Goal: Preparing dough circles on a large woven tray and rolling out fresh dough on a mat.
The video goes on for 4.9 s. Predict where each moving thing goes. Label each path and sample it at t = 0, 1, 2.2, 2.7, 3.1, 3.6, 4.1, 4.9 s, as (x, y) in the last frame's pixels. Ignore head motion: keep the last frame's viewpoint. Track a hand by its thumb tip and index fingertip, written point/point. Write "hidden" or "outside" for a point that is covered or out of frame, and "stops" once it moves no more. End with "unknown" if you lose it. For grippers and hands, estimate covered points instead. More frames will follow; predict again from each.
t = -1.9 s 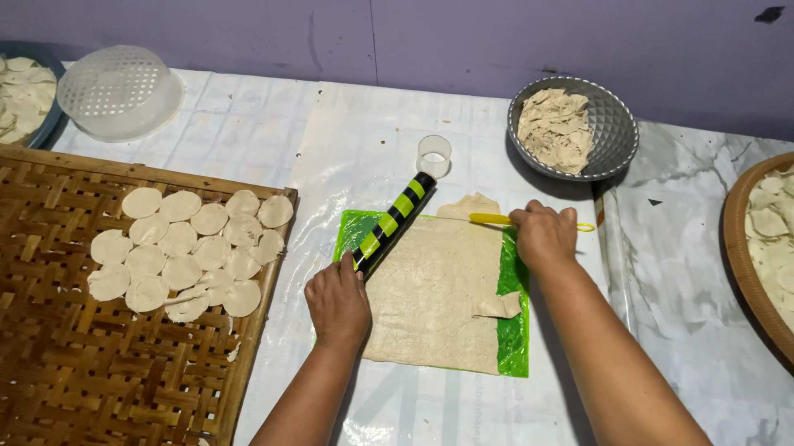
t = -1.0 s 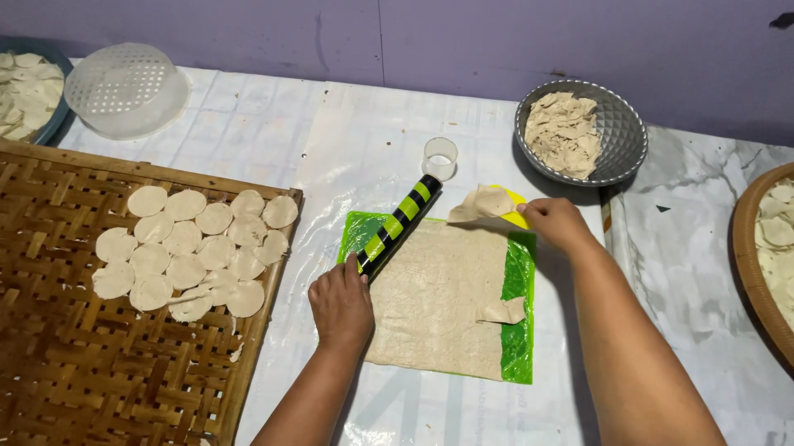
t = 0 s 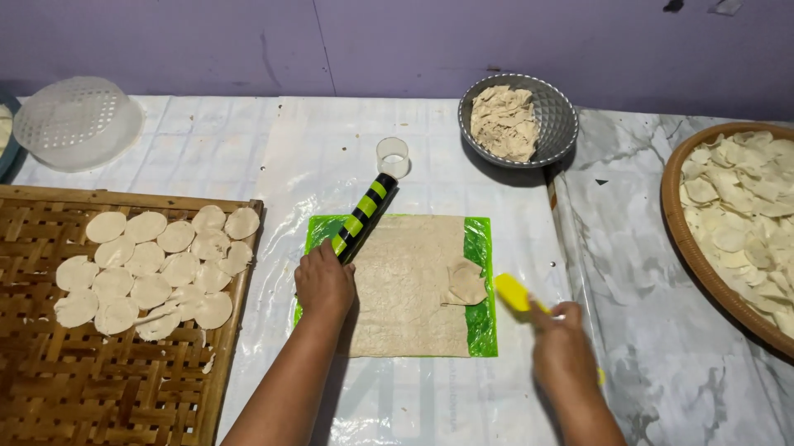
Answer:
green and black striped rolling pin: (359, 221) (458, 296) (460, 284) (465, 281) (466, 287) (464, 288) (465, 313) (472, 336)
yellow plastic spatula: (546, 320) (674, 358) stops
left hand: (350, 266)/(327, 239) (436, 308)/(440, 275) (442, 278)/(435, 245) (440, 259)/(434, 237) (437, 268)/(431, 239) (438, 239)/(422, 205) (435, 287)/(426, 250) (415, 340)/(428, 308)
right hand: (549, 329)/(536, 299) (488, 300)/(499, 278) (491, 279)/(504, 251) (497, 258)/(507, 239) (498, 271)/(506, 245) (496, 245)/(507, 225) (495, 291)/(500, 261) (521, 357)/(518, 324)

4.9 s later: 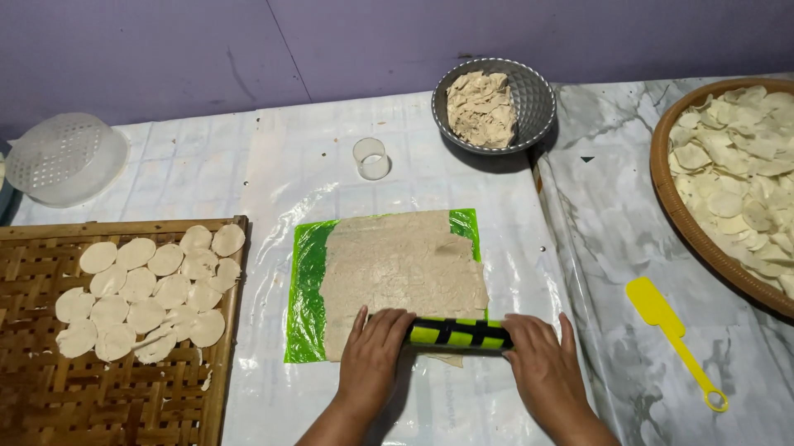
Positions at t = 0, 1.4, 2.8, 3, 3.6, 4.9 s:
green and black striped rolling pin: (457, 334) (445, 234) (451, 258) (446, 244) (450, 216) (454, 192)
left hand: (400, 344)/(409, 311) (417, 240)/(403, 211) (416, 265)/(411, 236) (419, 234)/(412, 209) (420, 194)/(410, 172) (435, 221)/(421, 192)
right hand: (509, 352)/(503, 319) (459, 242)/(482, 214) (471, 284)/(477, 247) (472, 236)/(490, 211) (476, 207)/(485, 193) (677, 360)/(695, 333)

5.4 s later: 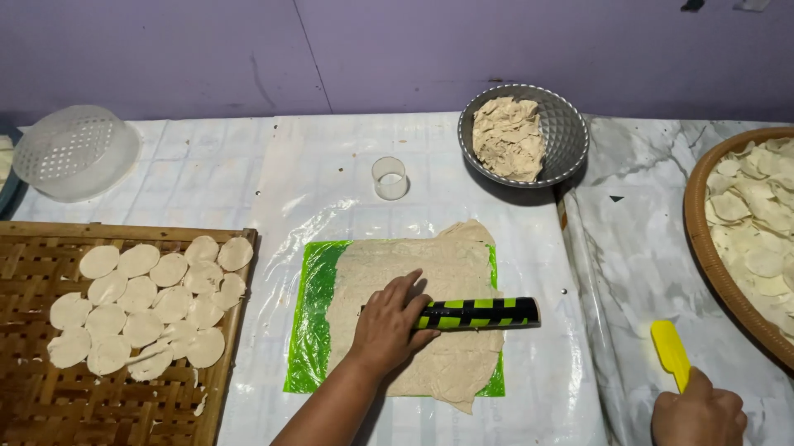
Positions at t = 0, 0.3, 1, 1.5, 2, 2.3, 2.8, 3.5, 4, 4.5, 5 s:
green and black striped rolling pin: (452, 315) (448, 319) (443, 319) (446, 319) (446, 318) (440, 316) (397, 284) (449, 296) (445, 259) (445, 240) (446, 275)
yellow plastic spatula: (686, 382) (595, 299) (492, 240) (562, 242) (505, 232) (562, 247) (504, 324) (667, 362) stops
trimmed dough scrap: hidden hidden (458, 230) (458, 230) (457, 211) (514, 224) hidden hidden hidden hidden hidden
left hand: (435, 336)/(426, 299) (434, 335)/(427, 298) (438, 336)/(427, 292) (437, 337)/(426, 295) (436, 340)/(425, 301) (427, 341)/(412, 304) (389, 314)/(361, 287) (441, 315)/(431, 280) (433, 228)/(427, 203) (450, 256)/(439, 227) (454, 296)/(446, 260)
right hand: (676, 399)/(693, 374) (589, 307)/(595, 291) (482, 245)/(477, 245) (536, 235)/(544, 241) (496, 224)/(503, 240) (553, 243)/(554, 249) (501, 327)/(492, 301) (549, 317)/(551, 290) (479, 235)/(495, 218) (487, 213)/(495, 224) (488, 297)/(492, 262)

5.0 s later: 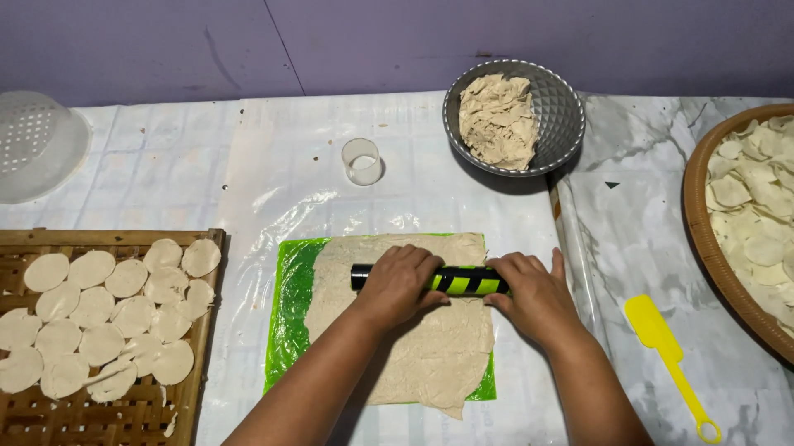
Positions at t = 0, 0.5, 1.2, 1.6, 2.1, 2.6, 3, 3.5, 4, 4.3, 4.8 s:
green and black striped rolling pin: (439, 280) (441, 299) (442, 346) (442, 379) (446, 355) (512, 341) (517, 343) (480, 392) (442, 399) (480, 392) (502, 364)
left hand: (449, 305)/(439, 265) (434, 268)/(416, 228) (426, 312)/(413, 278) (427, 370)/(419, 328) (436, 443)/(432, 407) (451, 424)/(447, 412) (458, 422)/(452, 409) (415, 374)/(416, 352) (439, 386)/(449, 346) (497, 359)/(509, 324) (506, 328)/(507, 285)
right hand: (485, 303)/(489, 265) (482, 268)/(486, 240) (487, 305)/(494, 274) (476, 366)/(481, 328) (493, 407)/(503, 358) (539, 404)/(561, 367) (542, 410)/(564, 374) outside/(540, 416) outside/(483, 409) outside/(534, 400) (536, 429)/(549, 384)

